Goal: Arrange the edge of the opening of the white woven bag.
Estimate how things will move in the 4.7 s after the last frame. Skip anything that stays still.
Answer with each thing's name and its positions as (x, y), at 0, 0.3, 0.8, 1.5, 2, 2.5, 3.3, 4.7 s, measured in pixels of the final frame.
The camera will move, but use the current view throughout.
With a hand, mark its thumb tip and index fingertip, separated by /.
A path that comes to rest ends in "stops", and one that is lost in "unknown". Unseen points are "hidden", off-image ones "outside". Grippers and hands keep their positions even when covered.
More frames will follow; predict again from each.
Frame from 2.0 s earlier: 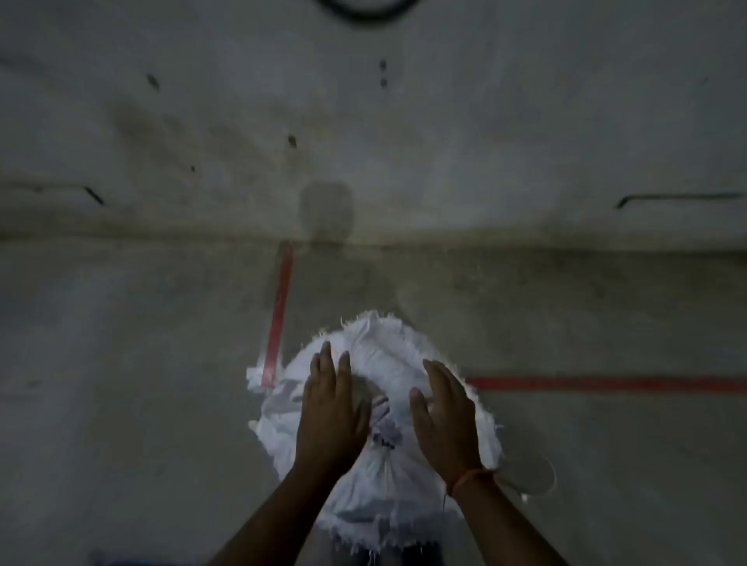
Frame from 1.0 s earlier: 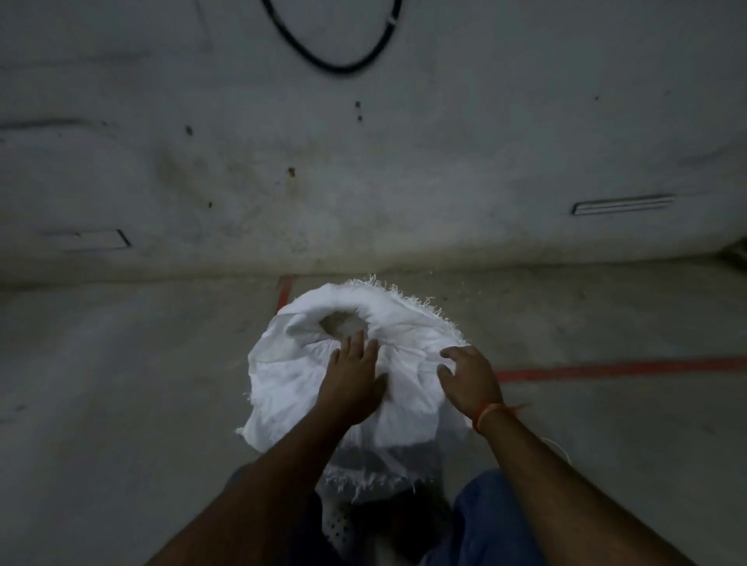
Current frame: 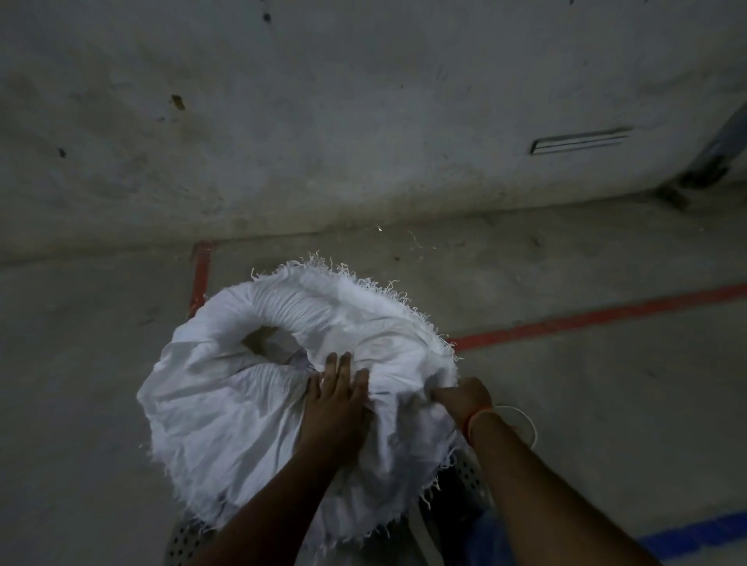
white woven bag: (298, 403) (304, 413) (344, 470) (352, 534) (243, 558) outside (286, 518) (298, 462)
left hand: (366, 413)/(361, 372) (377, 406)/(369, 365) (457, 302)/(453, 223) (432, 200)/(502, 141) (506, 379)/(439, 247) (327, 167)/(276, 220) (352, 266)/(291, 273) (303, 352)/(312, 294)
right hand: (424, 385)/(440, 395) (461, 381)/(461, 376) (539, 301)/(543, 316) (574, 157)/(558, 109) (547, 160)/(540, 101) (502, 268)/(525, 226) (524, 192)/(481, 197) (424, 313)/(419, 284)

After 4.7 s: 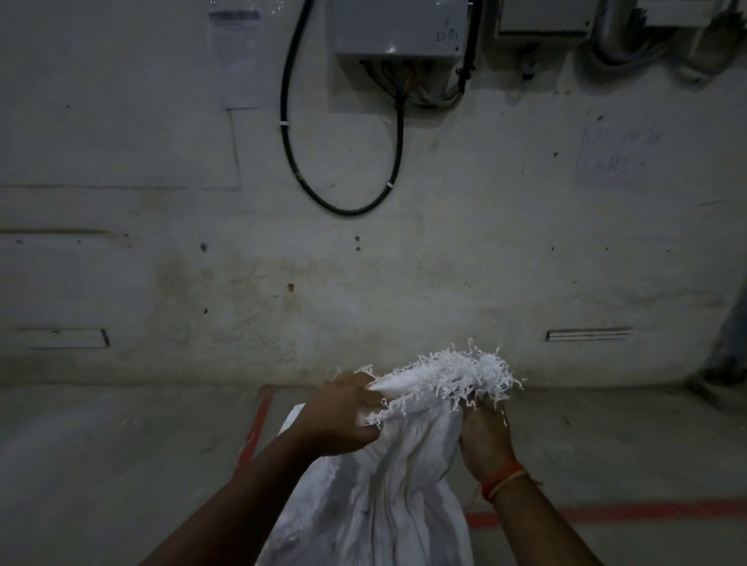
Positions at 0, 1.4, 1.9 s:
white woven bag: (379, 478) (369, 473) (363, 471)
left hand: (385, 422)/(390, 397) (355, 386)/(358, 369) (372, 416)/(377, 385)
right hand: (449, 423)/(446, 404) (420, 415)/(421, 398) (436, 423)/(433, 418)

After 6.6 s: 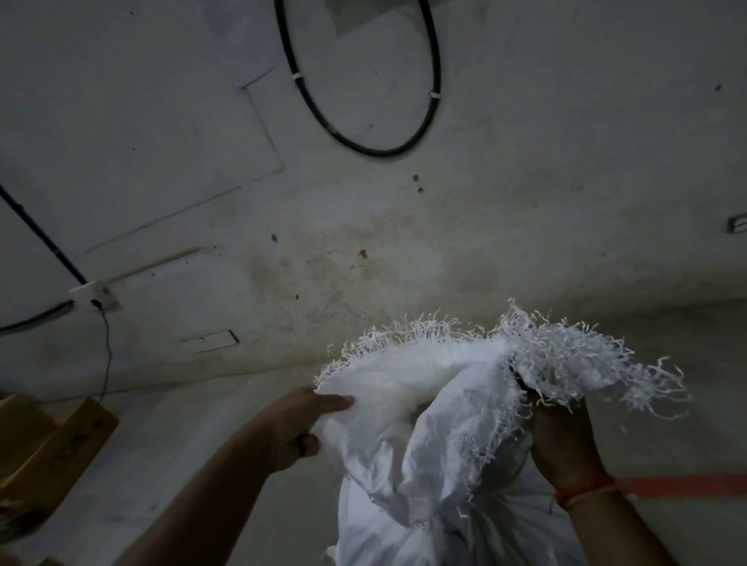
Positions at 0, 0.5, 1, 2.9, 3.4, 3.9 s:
white woven bag: (444, 467) (447, 477) (470, 482) (441, 459) (444, 455) (447, 450)
left hand: (353, 408)/(350, 412) (324, 346)/(307, 331) (434, 466)/(442, 405) (369, 377)/(373, 343) unknown

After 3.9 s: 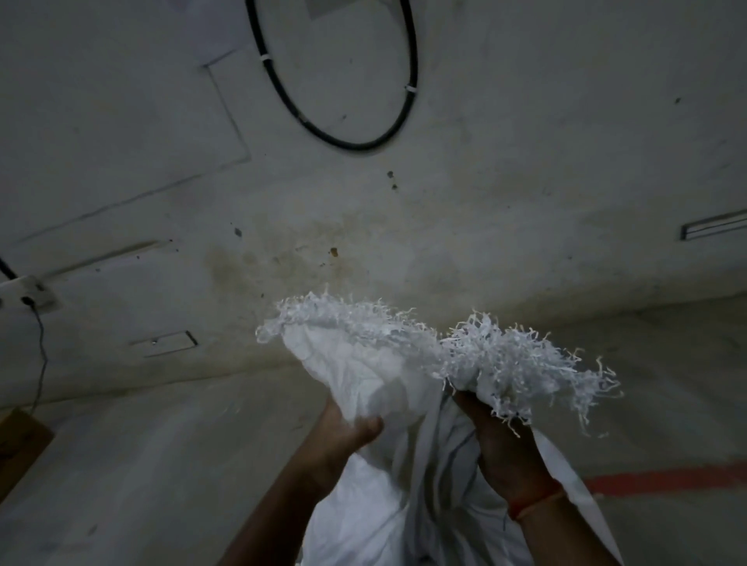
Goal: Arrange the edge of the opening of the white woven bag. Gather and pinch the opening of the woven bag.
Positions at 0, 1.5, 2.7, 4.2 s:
white woven bag: (426, 467) (426, 493) (401, 489) (425, 504)
left hand: (390, 403)/(381, 368) (421, 449)/(382, 363) (427, 418)/(405, 400) (431, 445)/(409, 425)
right hand: (460, 401)/(446, 398) (391, 389)/(392, 367) (395, 510)/(416, 415) (393, 430)/(402, 429)

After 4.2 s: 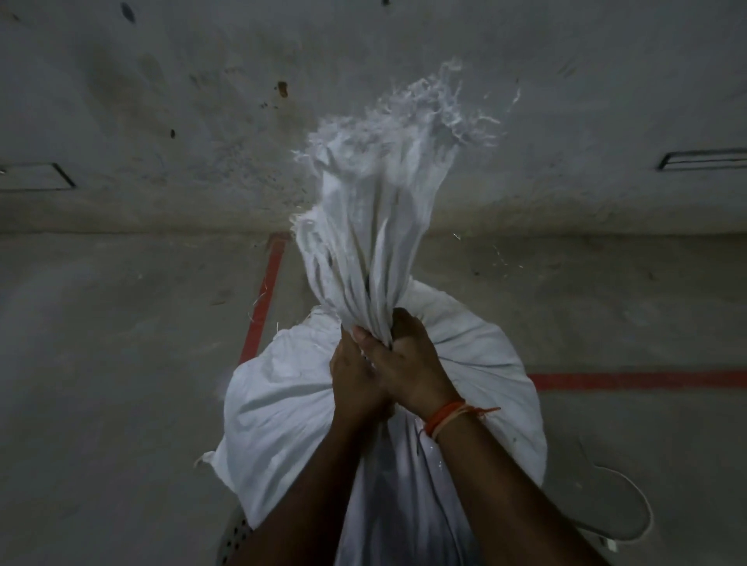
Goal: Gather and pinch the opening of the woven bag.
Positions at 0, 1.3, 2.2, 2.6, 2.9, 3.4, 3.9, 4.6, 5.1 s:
white woven bag: (385, 408) (383, 397) (381, 399) (381, 403) (380, 402) (348, 373) stops
white zip tie: (648, 508) (648, 508) (648, 508) (648, 508) (648, 508) (648, 508) (668, 513) (659, 418) (632, 293)
left hand: (400, 345)/(372, 318) (393, 343)/(386, 349) (386, 352)/(364, 329) (397, 364)/(365, 340) (434, 367)/(380, 305) (634, 438)/(626, 418) (598, 496)/(598, 487) (647, 449)/(646, 462) (623, 364)/(624, 379)
right hand: (359, 324)/(367, 324) (404, 377)/(408, 340) (404, 386)/(406, 342) (407, 389)/(406, 358) (455, 354)/(449, 357) (670, 442)/(656, 427) (619, 538)/(617, 523) (626, 484)/(617, 465) (613, 329)/(578, 347)

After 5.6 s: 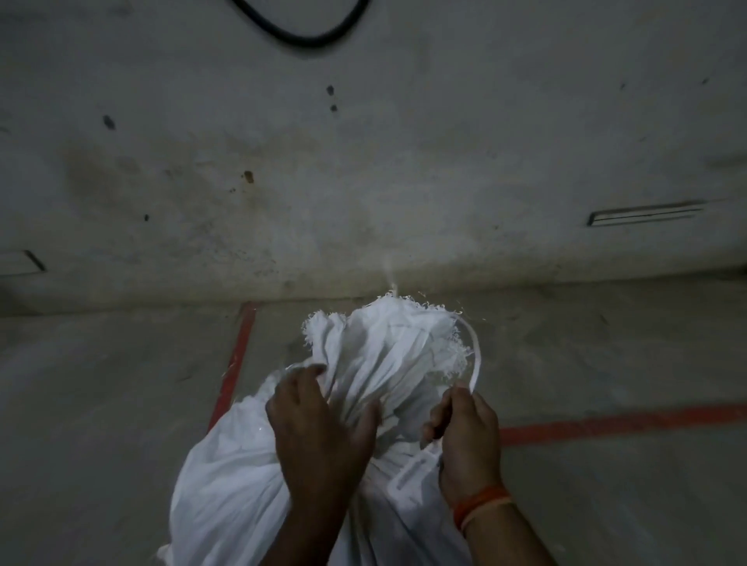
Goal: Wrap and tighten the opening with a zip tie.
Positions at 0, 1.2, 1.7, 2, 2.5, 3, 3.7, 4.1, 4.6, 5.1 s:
white woven bag: (344, 467) hidden (349, 449) (352, 451) (356, 455) (360, 466) (364, 463) (364, 483) (365, 481) (370, 475)
white zip tie: (476, 356) hidden (416, 350) (400, 378) (365, 441) (348, 418) (337, 463) (359, 466) (366, 455) (359, 456)

